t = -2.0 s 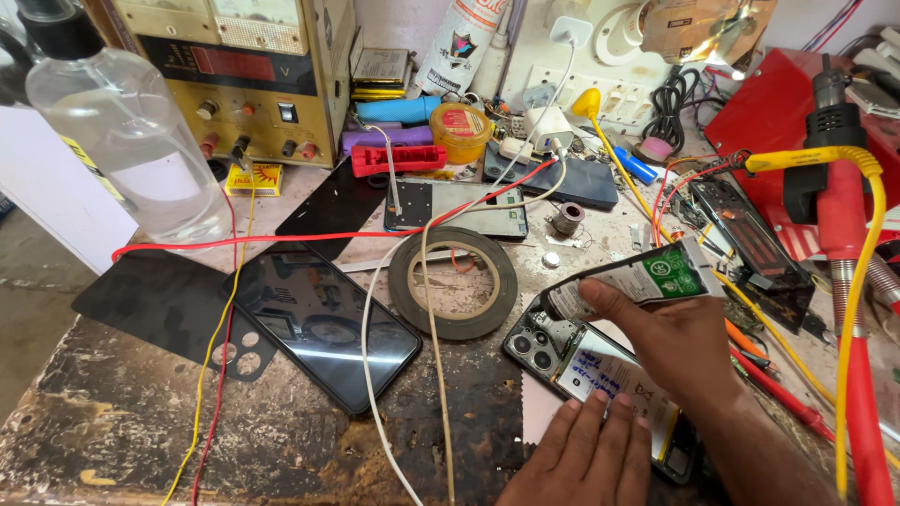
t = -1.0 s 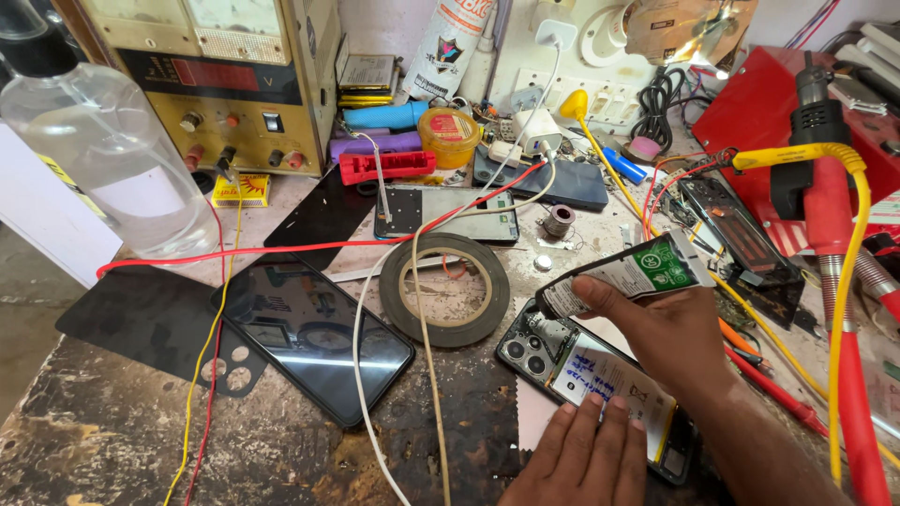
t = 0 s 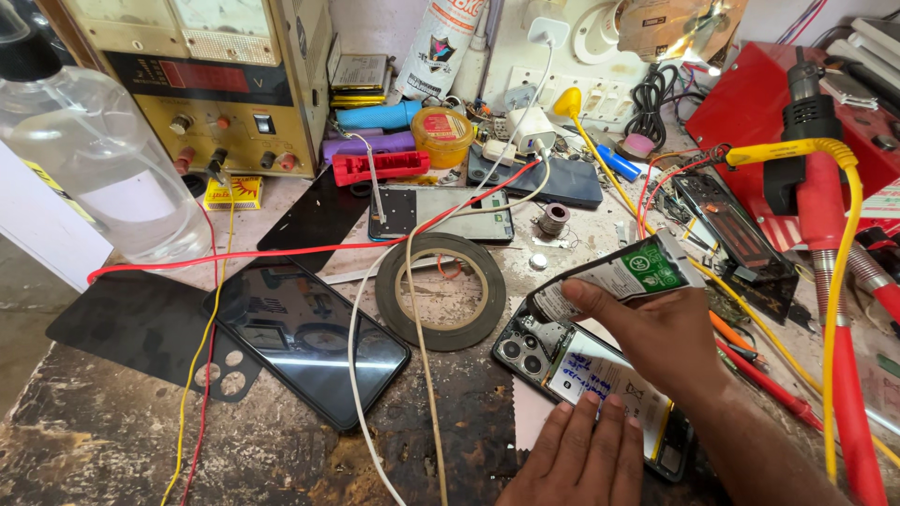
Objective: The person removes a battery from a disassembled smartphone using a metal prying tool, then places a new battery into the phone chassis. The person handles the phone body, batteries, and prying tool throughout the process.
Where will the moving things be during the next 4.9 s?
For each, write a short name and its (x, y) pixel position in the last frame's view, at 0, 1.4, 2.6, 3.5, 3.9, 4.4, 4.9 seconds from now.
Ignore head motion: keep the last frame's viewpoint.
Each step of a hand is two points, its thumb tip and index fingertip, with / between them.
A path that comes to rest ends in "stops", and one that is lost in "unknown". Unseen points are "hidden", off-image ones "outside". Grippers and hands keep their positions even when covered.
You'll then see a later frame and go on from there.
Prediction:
green and white glue tube: (619, 277) (640, 268) (705, 311) (770, 358) (789, 373) (823, 407) (824, 456)
left hand: (625, 461)/(623, 421) (622, 460)/(619, 421) (622, 476)/(611, 418) outside/(600, 413) outside/(594, 416) outside/(600, 412) (575, 475)/(488, 315)
right hand: (574, 290)/(581, 289) (596, 278)/(600, 277) (650, 320)/(660, 309) (710, 358)/(723, 351) (728, 373)/(738, 373) (753, 398)/(771, 385) (752, 447)/(765, 435)

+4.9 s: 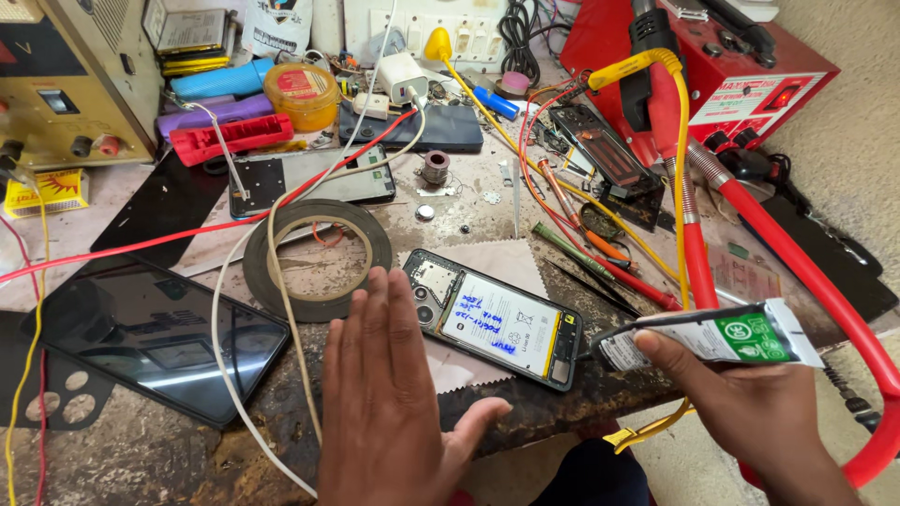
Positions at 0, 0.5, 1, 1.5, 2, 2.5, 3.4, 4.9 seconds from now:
green and white glue tube: (706, 337) (711, 368) (681, 355) (656, 334) (626, 314) (597, 301) (541, 271) (519, 218)
left hand: (502, 408)/(388, 274) (507, 419)/(382, 266) (511, 421)/(381, 262) (522, 422)/(389, 272) (531, 425)/(399, 275) stops
right hand: (652, 344)/(661, 331) (657, 376)/(665, 356) (628, 365)/(635, 345) (605, 346)/(610, 326) (576, 330)/(582, 313) (550, 317)/(562, 311) (501, 290)/(503, 265) (481, 232)/(487, 229)

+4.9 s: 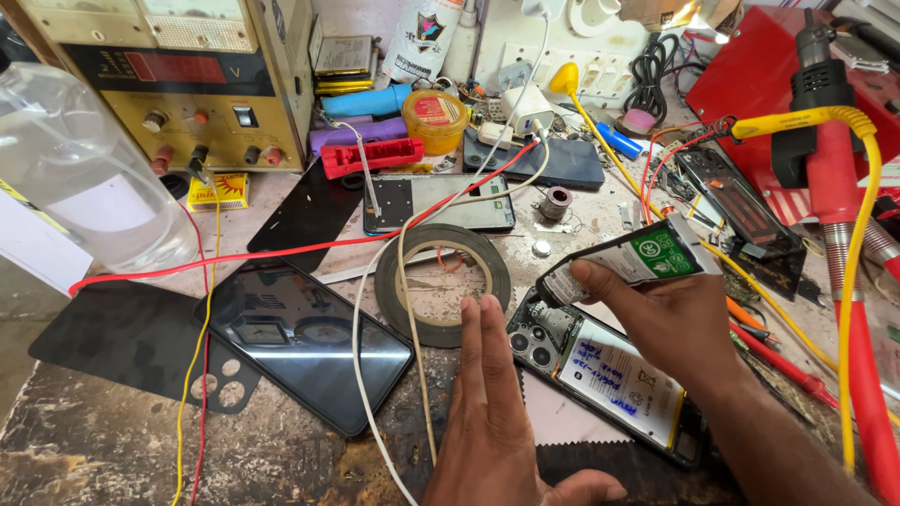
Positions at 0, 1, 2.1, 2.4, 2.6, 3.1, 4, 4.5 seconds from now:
green and white glue tube: (626, 263) (669, 272) (775, 341) (816, 364) (833, 379) (844, 420) (788, 428) (755, 404)
left hand: (621, 495)/(477, 310) (603, 487)/(464, 304) (587, 477)/(446, 291) (581, 477)/(439, 293) (581, 473)/(441, 290) (579, 478)/(445, 290) (584, 480)/(458, 292) (585, 484)/(465, 299)
right hand: (582, 272)/(587, 268) (620, 279)/(631, 271) (714, 337)/(728, 335) (750, 356)/(762, 352) (764, 369)/(778, 361) (767, 409)/(777, 399) (715, 425)/(729, 407) (689, 404)/(698, 390)

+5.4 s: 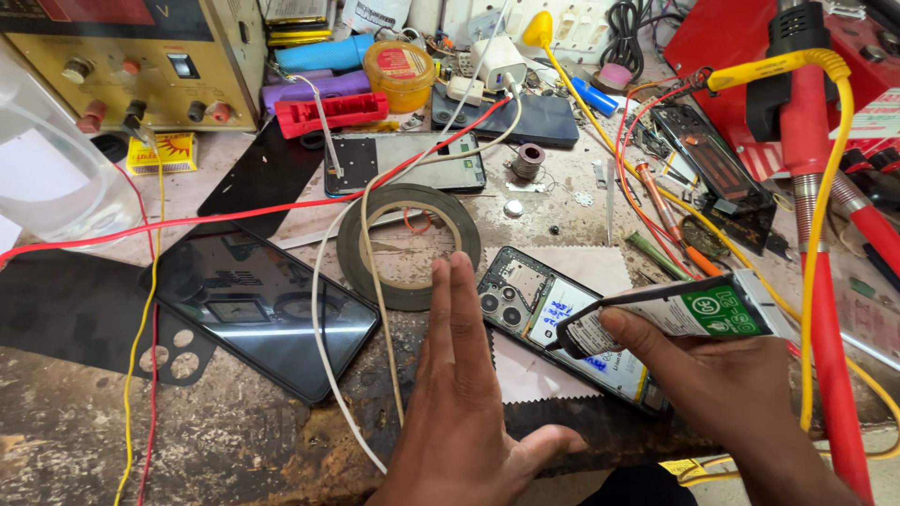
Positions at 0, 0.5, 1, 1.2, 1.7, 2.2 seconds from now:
green and white glue tube: (669, 313) (663, 306) (667, 310) (650, 297) (620, 278) (592, 266)
right hand: (611, 322)/(626, 319) (609, 314)/(622, 304) (613, 318)/(627, 307) (599, 308)/(610, 294) (568, 289)/(574, 268) (543, 280)/(549, 266)

